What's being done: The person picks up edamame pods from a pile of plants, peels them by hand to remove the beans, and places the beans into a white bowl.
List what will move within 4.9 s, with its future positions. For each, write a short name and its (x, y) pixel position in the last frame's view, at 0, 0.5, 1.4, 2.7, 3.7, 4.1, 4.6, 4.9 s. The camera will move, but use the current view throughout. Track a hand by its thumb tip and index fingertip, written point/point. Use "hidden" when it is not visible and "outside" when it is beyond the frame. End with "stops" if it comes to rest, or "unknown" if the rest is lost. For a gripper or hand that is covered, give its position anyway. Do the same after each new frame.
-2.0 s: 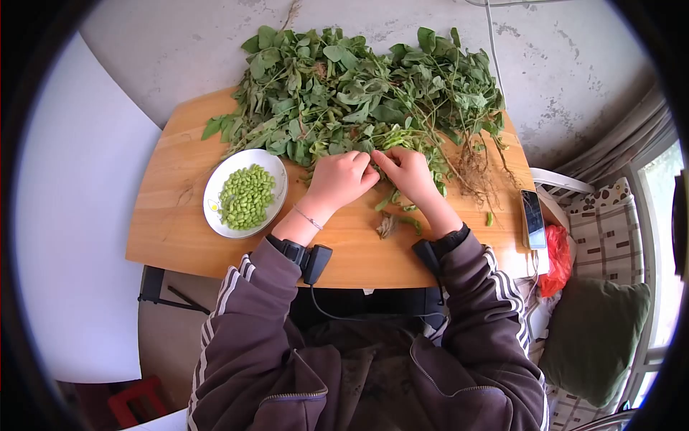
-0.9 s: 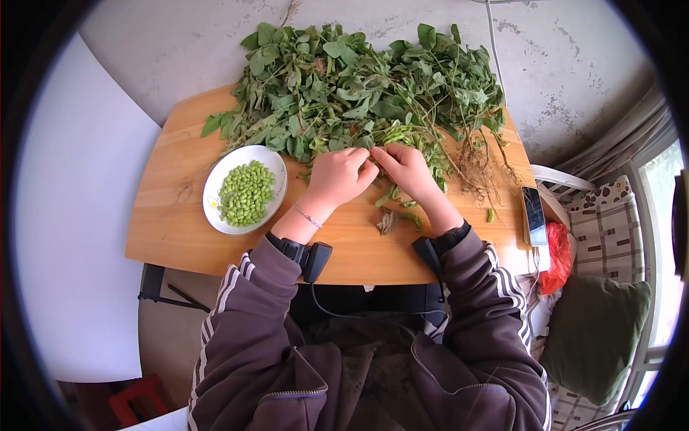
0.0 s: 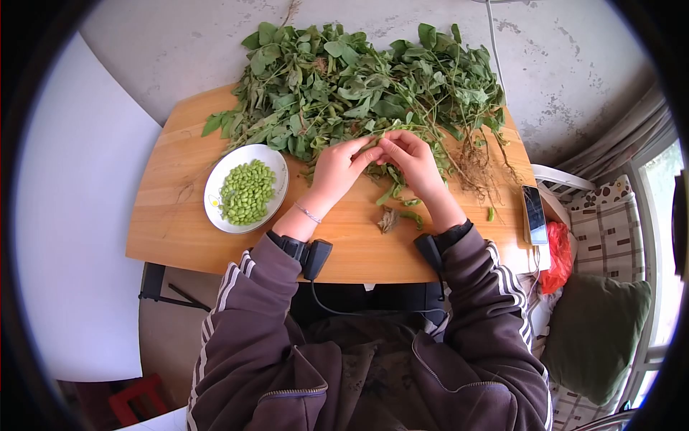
green edamame pod: (376, 140) (375, 149) (373, 156) (370, 155) (354, 143) (357, 142) (350, 133) (365, 134)
left hand: (377, 150)/(374, 141) (375, 156)/(366, 149) (373, 143)/(366, 162) (379, 157)/(380, 158) (365, 145)/(363, 140) (367, 144)/(362, 141) (356, 135)/(353, 133) (368, 140)/(364, 132)
right hand: (384, 142)/(379, 139) (389, 155)/(393, 151) (377, 161)/(387, 161) (412, 131)/(407, 133) (443, 111)/(423, 85) (531, 177)/(535, 182) (401, 111)/(390, 97) (376, 134)/(376, 131)

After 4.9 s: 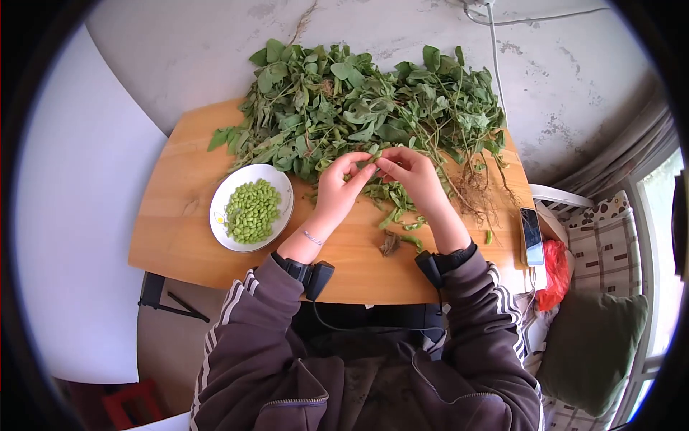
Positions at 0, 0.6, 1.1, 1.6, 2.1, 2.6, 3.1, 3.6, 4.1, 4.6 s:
green edamame pod: (369, 161) (379, 163) (375, 167) (382, 160) (382, 163) (382, 166) (381, 168) stops
left hand: (372, 167)/(368, 159) (374, 170)/(376, 164) (370, 172)/(372, 168) (377, 173)/(375, 158) (375, 177)/(376, 162) (375, 176)/(377, 162) (374, 174)/(376, 164) (375, 177)/(377, 166) stops
right hand: (380, 161)/(380, 157) (386, 171)/(385, 158) (381, 176)/(378, 160) (385, 166)/(388, 157) (391, 163)/(385, 162) (390, 167)/(387, 166) (388, 168)/(385, 168) (387, 170)/(385, 169) (390, 168)/(388, 168) (385, 177)/(387, 176)

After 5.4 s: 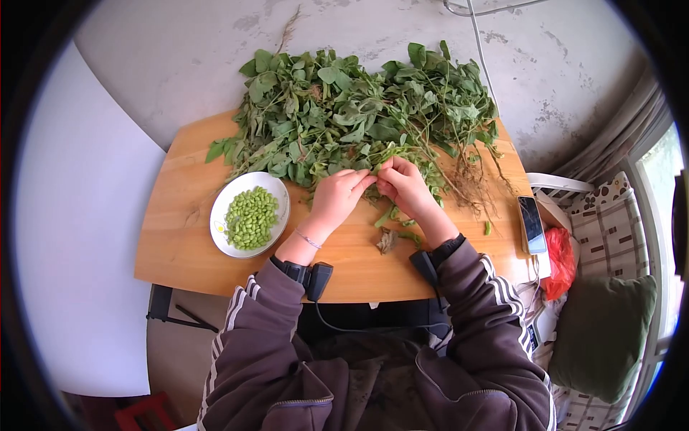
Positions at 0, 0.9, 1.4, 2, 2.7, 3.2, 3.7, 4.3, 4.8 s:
left hand: (371, 180)/(367, 173) (373, 183)/(370, 177) (372, 185)/(369, 178) (373, 179)/(372, 171) (372, 177)/(370, 170) (370, 173)/(371, 172) (362, 168)/(366, 166) stops
right hand: (381, 169)/(383, 170) (380, 171)/(385, 173) (379, 173)/(384, 176) (382, 168)/(385, 173) (381, 170)/(385, 173) (383, 169)/(388, 175) (370, 170)/(374, 168) (377, 172)/(376, 171) (375, 172)/(373, 160)

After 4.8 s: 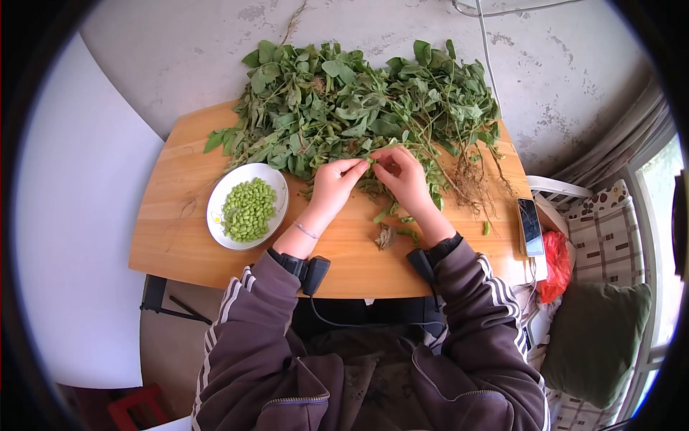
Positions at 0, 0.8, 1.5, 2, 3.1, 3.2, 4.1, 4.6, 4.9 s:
left hand: (365, 165)/(365, 162) (361, 160)/(363, 171) (367, 168)/(371, 155) (365, 167)/(367, 164) (344, 163)/(349, 170) (351, 162)/(355, 172) (367, 168)/(365, 160) (343, 155)/(350, 161) (350, 155)/(350, 172)
right hand: (377, 167)/(375, 155) (377, 163)/(368, 158) (375, 168)/(378, 171) (374, 170)/(376, 176) (380, 164)/(378, 164) (381, 162)/(379, 160) (376, 166)/(373, 166) (383, 157)/(378, 154) (382, 161)/(376, 154)

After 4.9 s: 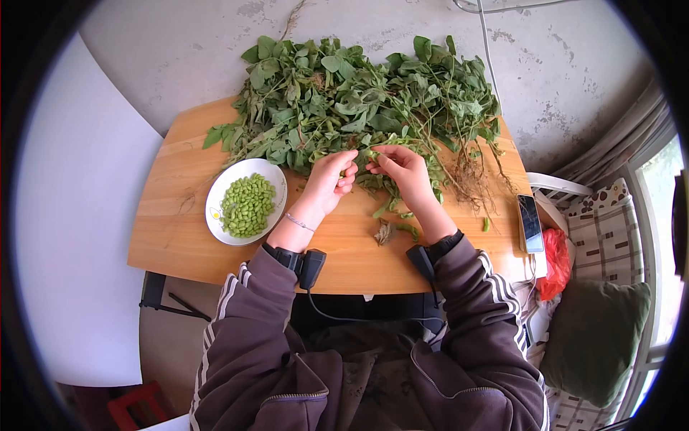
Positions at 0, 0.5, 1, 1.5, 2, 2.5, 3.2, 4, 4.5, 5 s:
left hand: (350, 150)/(349, 167) (362, 156)/(362, 152) (364, 162)/(364, 147) (364, 162)/(367, 148) (369, 158)/(370, 148) (357, 151)/(363, 154) (361, 153)/(365, 161) (367, 165)/(367, 165) (371, 164)/(372, 162) (368, 159)/(367, 160)
right hand: (381, 156)/(375, 149) (380, 158)/(377, 148) (374, 162)/(375, 155) (375, 161)/(374, 157) (375, 159)/(372, 155) (380, 154)/(375, 149) (373, 162)/(375, 154) (374, 170)/(380, 169) (379, 164)/(381, 164) (376, 161)/(374, 158)

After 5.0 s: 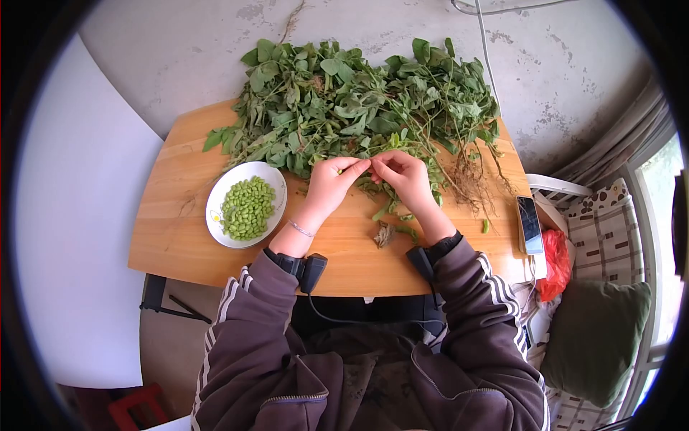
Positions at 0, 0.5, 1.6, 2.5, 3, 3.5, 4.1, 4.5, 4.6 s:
green edamame pod: (371, 162) (371, 158) (395, 143) hidden hidden hidden hidden hidden hidden
handful of shelled edamame beans: (340, 170) (341, 173) (291, 163) (252, 197) hidden hidden hidden hidden hidden
left hand: (367, 162)/(366, 163) (367, 165)/(368, 158) (288, 143)/(296, 152) (244, 175)/(248, 167) (244, 193)/(246, 160) (259, 204)/(253, 182) (265, 192)/(265, 167) (320, 182)/(320, 172) (333, 181)/(334, 174)
right hand: (375, 163)/(373, 161) (378, 158)/(375, 157) (398, 150)/(401, 136) unknown

